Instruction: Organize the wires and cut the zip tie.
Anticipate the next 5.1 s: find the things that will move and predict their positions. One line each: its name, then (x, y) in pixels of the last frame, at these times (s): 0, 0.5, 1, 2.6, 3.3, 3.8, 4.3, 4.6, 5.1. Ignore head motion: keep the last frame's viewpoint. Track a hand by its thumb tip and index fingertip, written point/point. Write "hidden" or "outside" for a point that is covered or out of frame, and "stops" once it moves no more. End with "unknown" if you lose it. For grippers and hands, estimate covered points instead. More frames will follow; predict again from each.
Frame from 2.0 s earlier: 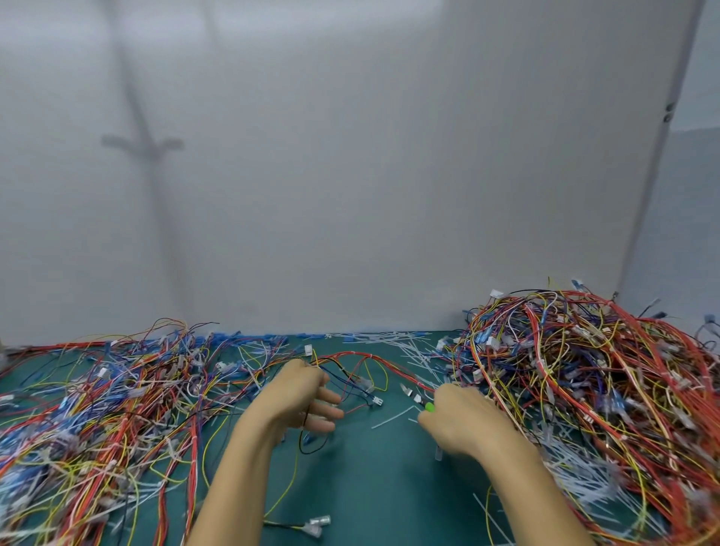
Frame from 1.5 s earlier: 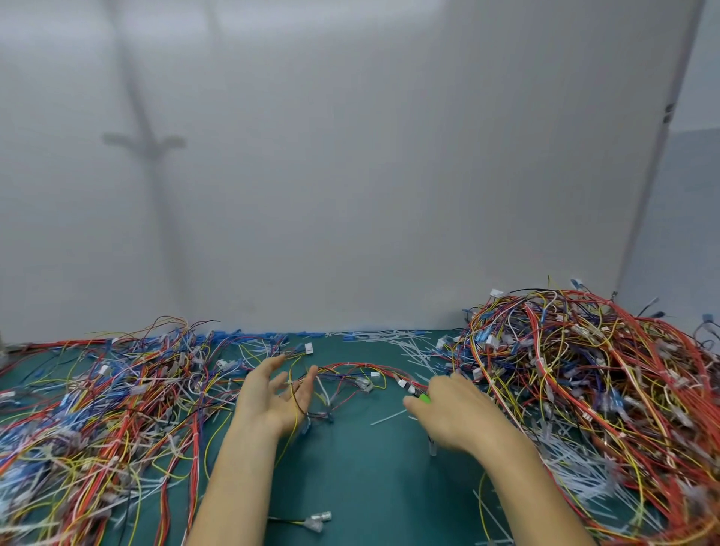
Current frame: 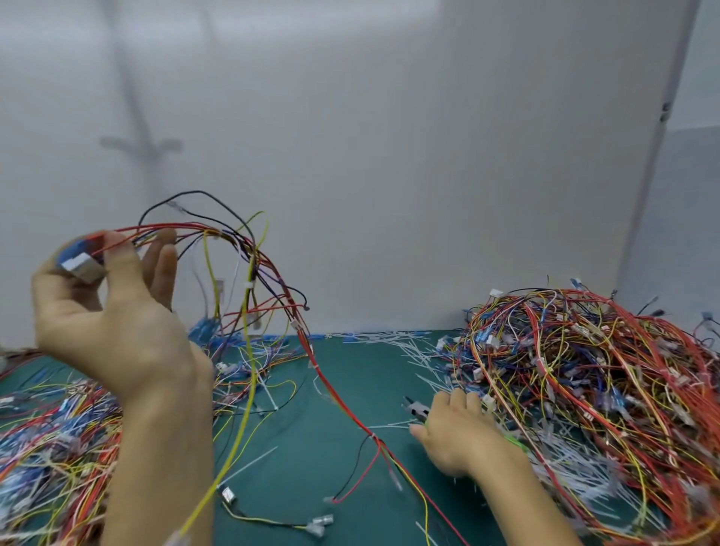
green-handled cutting pliers: (423, 413) (433, 427) (434, 435) (440, 446) stops
multicolored wire harness: hidden hidden (320, 292) (414, 320) (434, 314) (458, 310) (423, 304) (408, 306) (428, 310)
right hand: (413, 418)/(440, 396) (409, 428)/(436, 402) (404, 417)/(426, 404) (398, 315)/(402, 311) (439, 284)/(424, 275) (466, 272)/(463, 267) (438, 290)/(415, 278) (405, 318)/(403, 286) (427, 298)/(422, 269)

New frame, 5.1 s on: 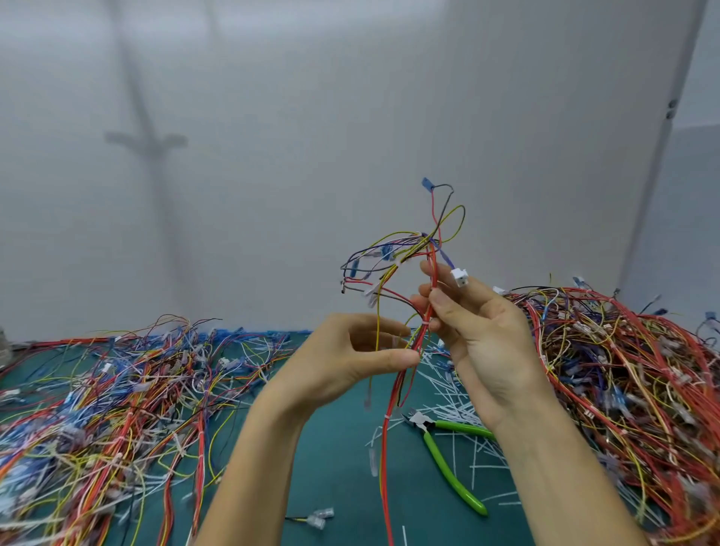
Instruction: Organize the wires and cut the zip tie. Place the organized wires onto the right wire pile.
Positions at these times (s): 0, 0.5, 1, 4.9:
multicolored wire harness: (430, 306) (362, 306) (356, 299) hidden
left hand: (422, 357)/(414, 334) (368, 294)/(381, 300) (325, 268)/(327, 255) unknown
right hand: (429, 294)/(424, 265) (389, 328)/(386, 302) (372, 337)/(372, 326) (432, 281)/(421, 292)

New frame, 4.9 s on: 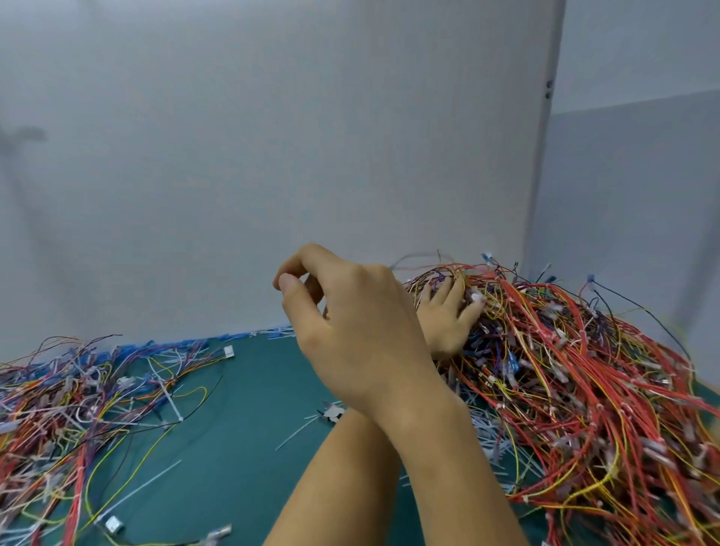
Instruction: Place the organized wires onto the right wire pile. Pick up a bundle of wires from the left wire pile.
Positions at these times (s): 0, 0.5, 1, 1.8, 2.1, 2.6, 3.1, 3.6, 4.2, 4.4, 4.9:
multicolored wire harness: hidden hidden hidden (118, 409) (135, 423) (221, 334) (310, 303) (351, 292) (362, 287) (360, 287) (329, 301)
multicolored wire harness: hidden hidden hidden hidden hidden hidden hidden (149, 469) (182, 432) (170, 418) (193, 397)
right hand: (284, 274)/(277, 286) (310, 283)/(304, 293) (318, 288)/(314, 298) (276, 337)/(284, 343) (272, 339)/(281, 346) (258, 308)/(254, 320) (315, 276)/(313, 287) (359, 250)/(351, 256) (384, 242)/(373, 252) (378, 245)/(367, 258) (343, 268)/(331, 277)

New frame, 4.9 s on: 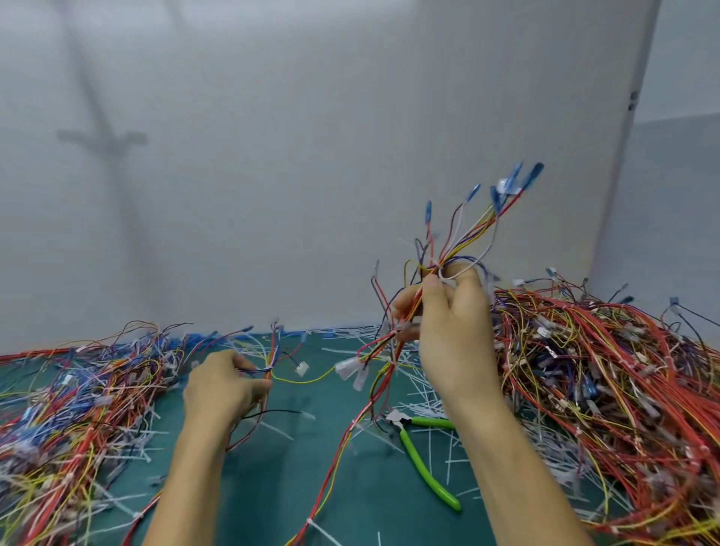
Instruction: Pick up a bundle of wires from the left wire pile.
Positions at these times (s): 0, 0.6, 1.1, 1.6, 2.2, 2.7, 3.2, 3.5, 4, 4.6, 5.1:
multicolored wire harness: (416, 306) (431, 308) (413, 305) (416, 309) (449, 304) (437, 303) (413, 306) (413, 304) (394, 313) (384, 298) (399, 298)
multicolored wire harness: (264, 388) (213, 378) (243, 421) (224, 455) (283, 410) (284, 415) (214, 402) (197, 394) (153, 409) hidden hidden
left hand: (271, 382)/(257, 371) (199, 377)/(178, 369) (255, 374)/(249, 339) (367, 372)/(358, 355) (263, 338)/(235, 315) (254, 356)/(229, 334) (223, 415)/(230, 408) (199, 416)/(212, 412) (387, 307)/(387, 287) (360, 300)/(369, 285) (381, 367)/(362, 362)
right hand: (431, 275)/(420, 283) (445, 274)/(428, 273) (427, 271)/(411, 269) (434, 271)/(420, 269) (469, 269)/(452, 265) (453, 265)/(439, 268) (419, 265)/(402, 264) (419, 269)/(406, 266) (396, 290)/(375, 287) (384, 289)/(375, 282) (411, 278)/(402, 266)

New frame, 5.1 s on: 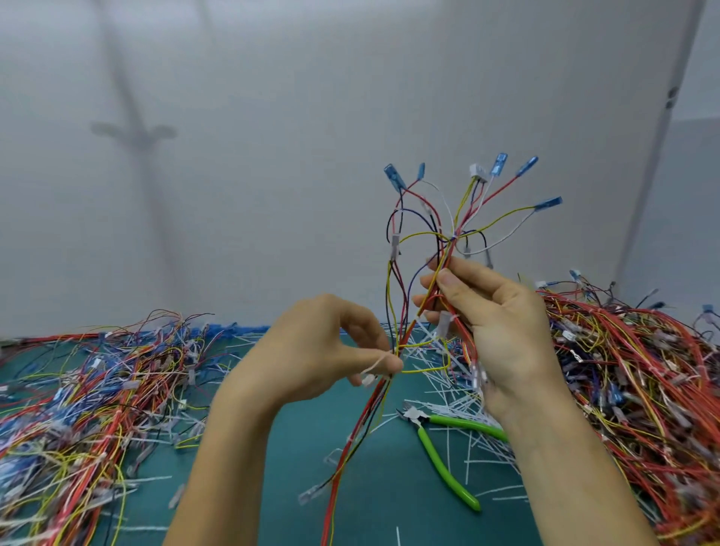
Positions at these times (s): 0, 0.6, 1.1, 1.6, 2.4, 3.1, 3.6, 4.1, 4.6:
multicolored wire harness: (428, 295) (428, 305) (334, 288) (331, 302) (365, 239) (326, 299) (392, 297) (419, 299) (360, 290)
left hand: (408, 363)/(389, 358) (407, 363)/(405, 353) (333, 262)/(341, 254) (302, 257)/(314, 254) (309, 262)/(320, 253) (324, 272)/(318, 238) (391, 332)/(408, 276) (385, 352)/(433, 303) (365, 254)/(369, 254)
right hand: (440, 276)/(431, 263) (453, 271)/(443, 267) (362, 343)/(349, 326) (336, 388)/(321, 363) (423, 271)/(382, 253) (397, 359)/(366, 338) (413, 267)/(416, 255) (411, 292)/(418, 281) (350, 319)/(359, 294)

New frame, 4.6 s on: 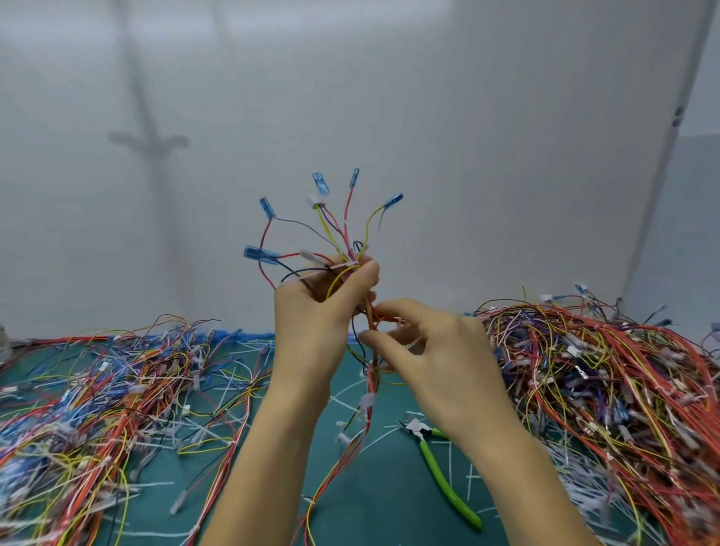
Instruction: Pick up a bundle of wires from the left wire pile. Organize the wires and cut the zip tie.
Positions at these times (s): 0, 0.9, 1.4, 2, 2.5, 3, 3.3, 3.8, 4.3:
green-handled cutting pliers: (430, 450) (433, 451) (440, 388) (458, 288) (385, 303) (392, 321) (405, 314) stops
multicolored wire harness: (364, 302) (338, 313) (373, 315) (351, 310) (357, 305) (357, 317) (356, 316) (370, 312) (374, 311)
left hand: (370, 266)/(375, 267) (324, 314)/(360, 287) (367, 293)/(392, 298) (350, 275)/(364, 282) (359, 271)/(363, 274) (347, 282)/(348, 289) (356, 268)/(361, 282) (355, 284)/(367, 285) (370, 288)/(375, 286)
right hand: (354, 331)/(363, 305) (415, 447)/(435, 419) (422, 367)/(425, 373) (450, 283)/(433, 309) (387, 303)/(393, 340) (371, 315)/(389, 344) (389, 307)/(402, 339) stops

